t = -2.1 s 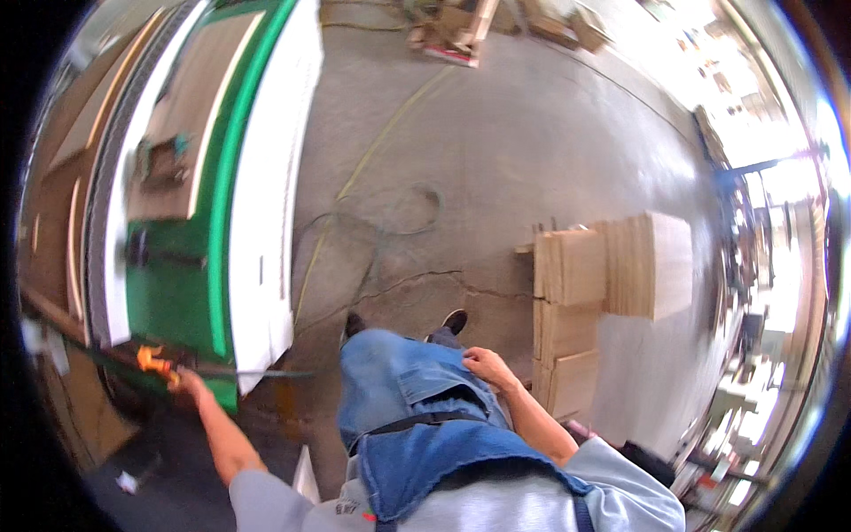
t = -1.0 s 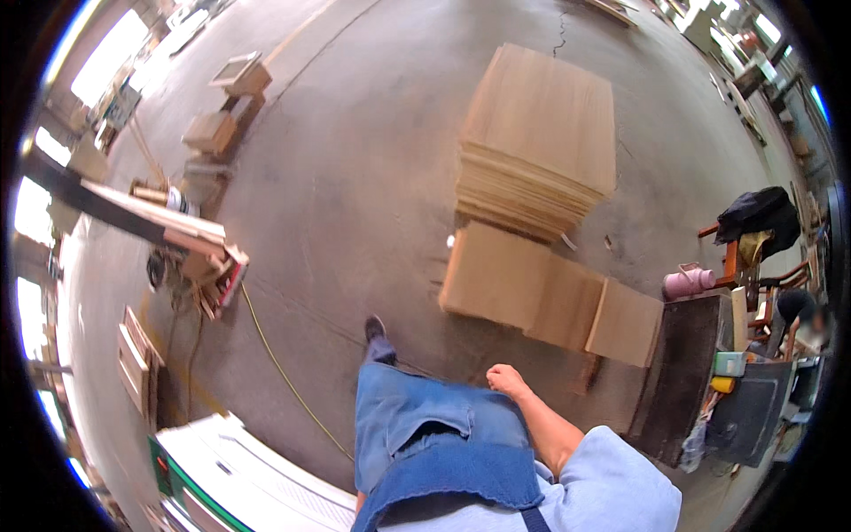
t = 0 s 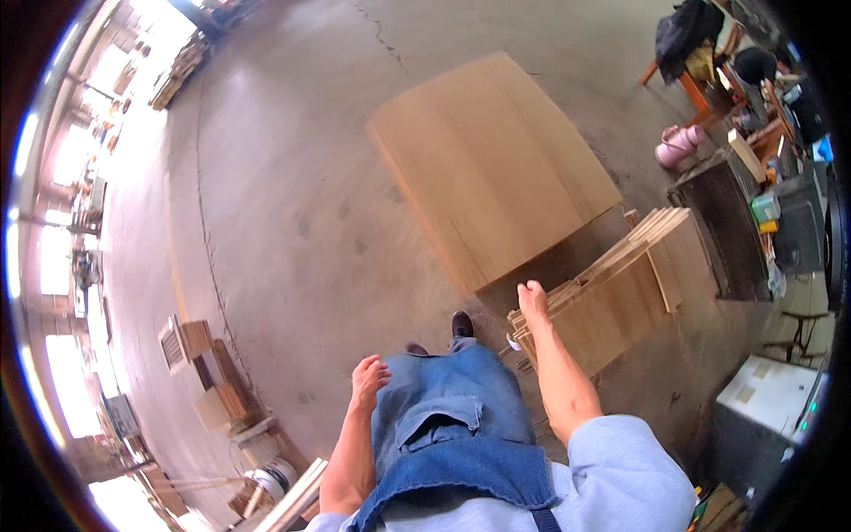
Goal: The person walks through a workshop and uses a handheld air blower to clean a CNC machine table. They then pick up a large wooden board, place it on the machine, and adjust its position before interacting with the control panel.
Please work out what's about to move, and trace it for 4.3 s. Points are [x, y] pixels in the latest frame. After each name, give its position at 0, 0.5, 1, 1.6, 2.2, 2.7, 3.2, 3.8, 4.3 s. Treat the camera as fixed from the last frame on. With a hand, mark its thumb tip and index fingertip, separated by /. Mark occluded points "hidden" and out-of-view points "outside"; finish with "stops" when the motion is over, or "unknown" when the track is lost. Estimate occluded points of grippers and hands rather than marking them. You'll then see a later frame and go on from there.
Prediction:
large wooden board: [492, 170] [484, 157] [474, 149] [467, 155] [423, 123] [406, 98] [507, 197] [483, 203] [555, 249]
left hand: [378, 363]/[379, 357] [373, 247]/[378, 249] [379, 215]/[379, 215] [354, 180]/[349, 188] [299, 126]/[301, 129] [263, 141]/[321, 140] [468, 283]/[477, 254] [489, 374]/[526, 332] [422, 292]/[435, 265]
right hand: [521, 285]/[527, 289] [493, 268]/[502, 279] [543, 248]/[568, 248] [503, 262]/[523, 274] [433, 239]/[461, 243] [386, 203]/[407, 192] [513, 384]/[561, 372] [544, 404]/[584, 391] [567, 412]/[577, 405]

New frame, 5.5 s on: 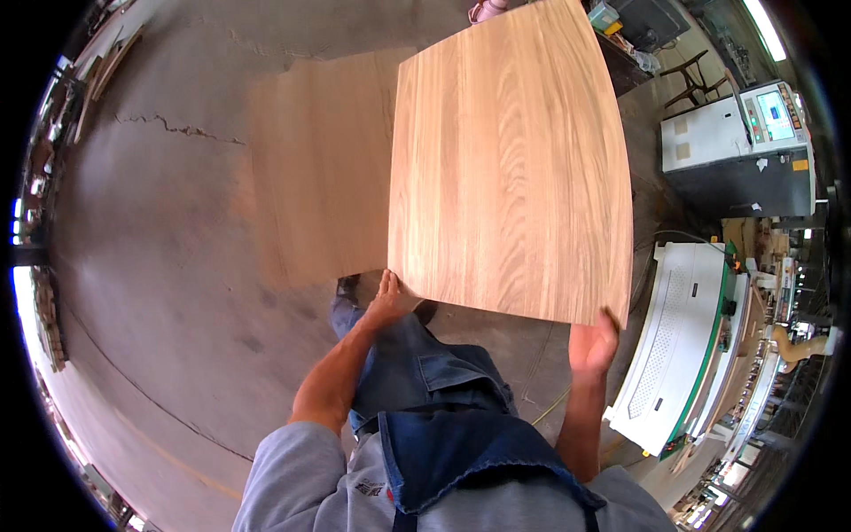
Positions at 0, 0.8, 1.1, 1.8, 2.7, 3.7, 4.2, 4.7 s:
large wooden board: [508, 173] [288, 171] [312, 186] [308, 183] [588, 152] [553, 408] [654, 359] [769, 318]
left hand: [408, 304]/[393, 272] [179, 261]/[194, 269] [226, 268]/[237, 278] [213, 238]/[225, 252] [299, 182]/[306, 210] [473, 253]/[497, 253] [592, 257]/[589, 234] [708, 254]/[700, 246]
right hand: [604, 310]/[606, 284] [353, 311]/[358, 284] [368, 316]/[375, 292] [421, 255]/[422, 274] [569, 441]/[554, 439] [593, 525]/[592, 519] [666, 463]/[665, 464] [715, 426]/[709, 419]

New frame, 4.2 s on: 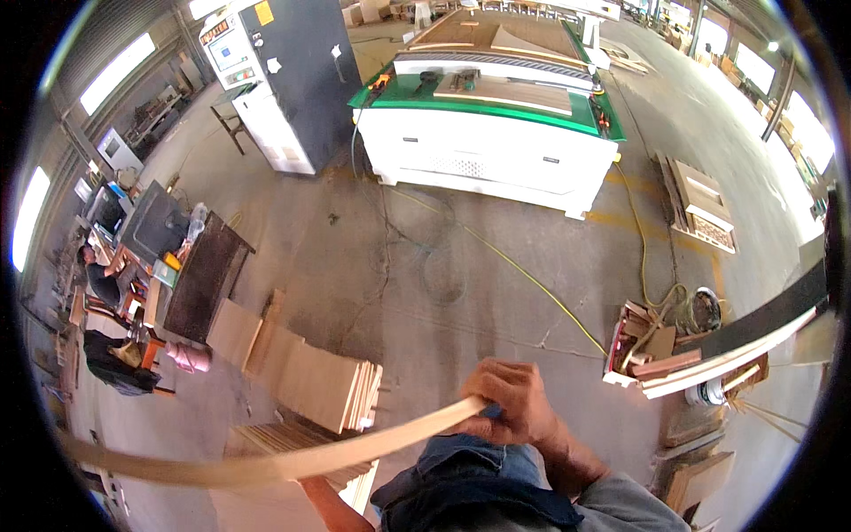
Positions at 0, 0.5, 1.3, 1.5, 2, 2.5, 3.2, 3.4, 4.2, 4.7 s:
large wooden board: [286, 463] [318, 97] [347, 72] [350, 72] [347, 83] [353, 78] [390, 58] [399, 54] [406, 42] [396, 1]
left hand: [261, 458]/[257, 441] [240, 296]/[250, 286] [266, 125]/[271, 140] [281, 109]/[282, 126] [293, 101]/[297, 113] [307, 94]/[310, 103] [348, 66]/[350, 74] [358, 59]/[359, 67] [369, 49]/[373, 56] outside
right hand: [449, 428]/[477, 399] [503, 139]/[498, 153] [427, 110]/[423, 128] [414, 106]/[410, 123] [386, 99]/[380, 113] [375, 88]/[367, 100] [420, 65]/[414, 73] [429, 61]/[423, 70] [402, 51]/[410, 47] [397, 19]/[407, 12]

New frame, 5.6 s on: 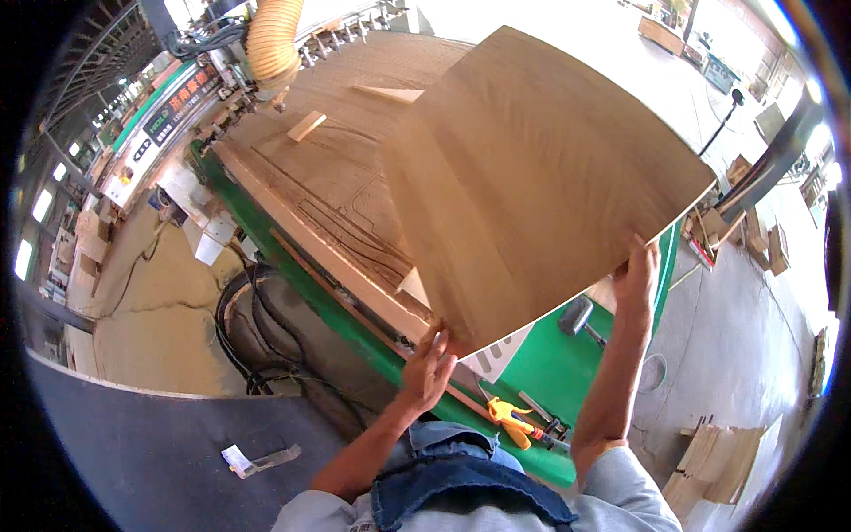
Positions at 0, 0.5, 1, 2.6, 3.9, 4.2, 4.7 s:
large wooden board: [532, 186] [506, 235] [497, 243] [500, 244] [524, 208] [473, 110] [339, 260]
left hand: [453, 356]/[445, 331] [420, 370]/[408, 347] [418, 369]/[409, 348] [414, 388]/[416, 368] [398, 378]/[403, 351] [442, 360]/[430, 313] [239, 276]/[276, 256]
right hand: [630, 230]/[627, 215] [580, 314]/[578, 307] [570, 318]/[567, 318] [555, 343]/[548, 344] [598, 269]/[593, 267] [571, 189]/[566, 154] [502, 316]/[517, 284]

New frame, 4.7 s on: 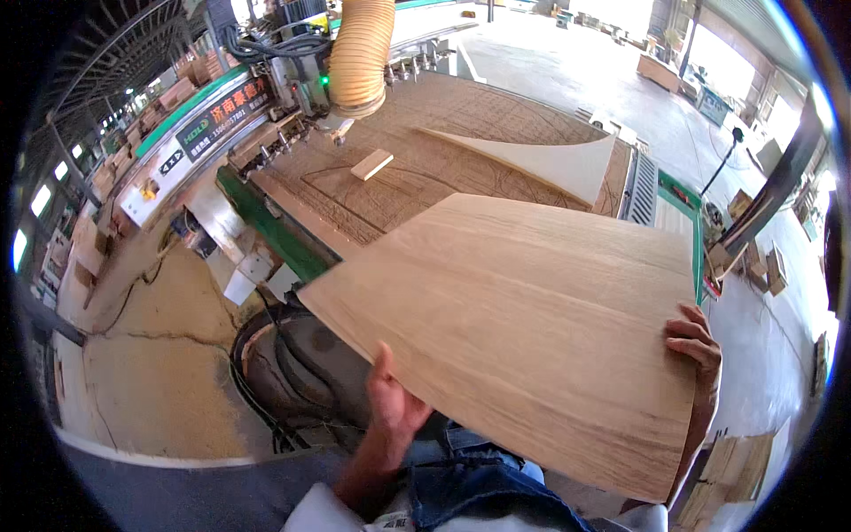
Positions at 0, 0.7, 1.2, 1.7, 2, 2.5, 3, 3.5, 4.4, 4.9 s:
large wooden board: [532, 326] [510, 332] [476, 269] [441, 222] [442, 215] [445, 235] [433, 217] [436, 214] [440, 223] [440, 223]
left hand: [375, 348]/[411, 322] [401, 388]/[405, 369] [381, 314]/[390, 302] [363, 262]/[369, 255] [368, 255]/[372, 249] [349, 263]/[353, 272] [321, 229]/[312, 220] [317, 228]/[312, 221] stops
right hand: [662, 350]/[671, 327] [642, 373]/[630, 371] [613, 341]/[610, 340] [562, 262]/[562, 264] [564, 253]/[564, 259] [561, 261]/[561, 264] [554, 266]/[568, 258] [557, 250]/[575, 242] [549, 272]/[566, 267] [545, 282]/[566, 274]

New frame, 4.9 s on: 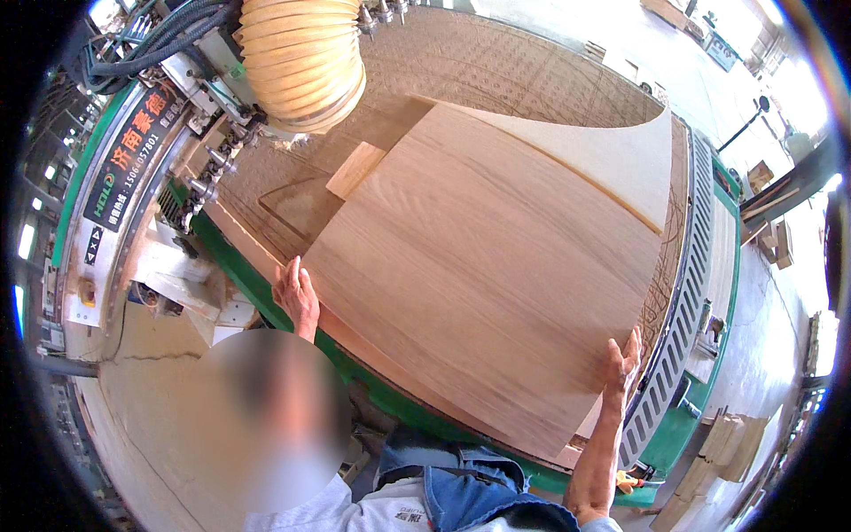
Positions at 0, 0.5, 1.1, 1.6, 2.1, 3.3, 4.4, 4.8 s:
large wooden board: [487, 269] [490, 269] [488, 264] [502, 267] [512, 283] [507, 283] [502, 276] [509, 277]
left hand: [303, 271]/[296, 258] [311, 252]/[304, 250] [314, 258]/[309, 256] [304, 257]/[298, 253] [301, 245]/[293, 241] [315, 248]/[303, 231] [322, 259]/[310, 243] [319, 258]/[305, 242]
right hand: [613, 344]/[633, 326] [615, 347]/[633, 326] [627, 333]/[640, 309] [609, 335]/[631, 316] [601, 332]/[629, 320] [559, 384]/[589, 363] [553, 398]/[578, 373] [560, 378]/[591, 353]

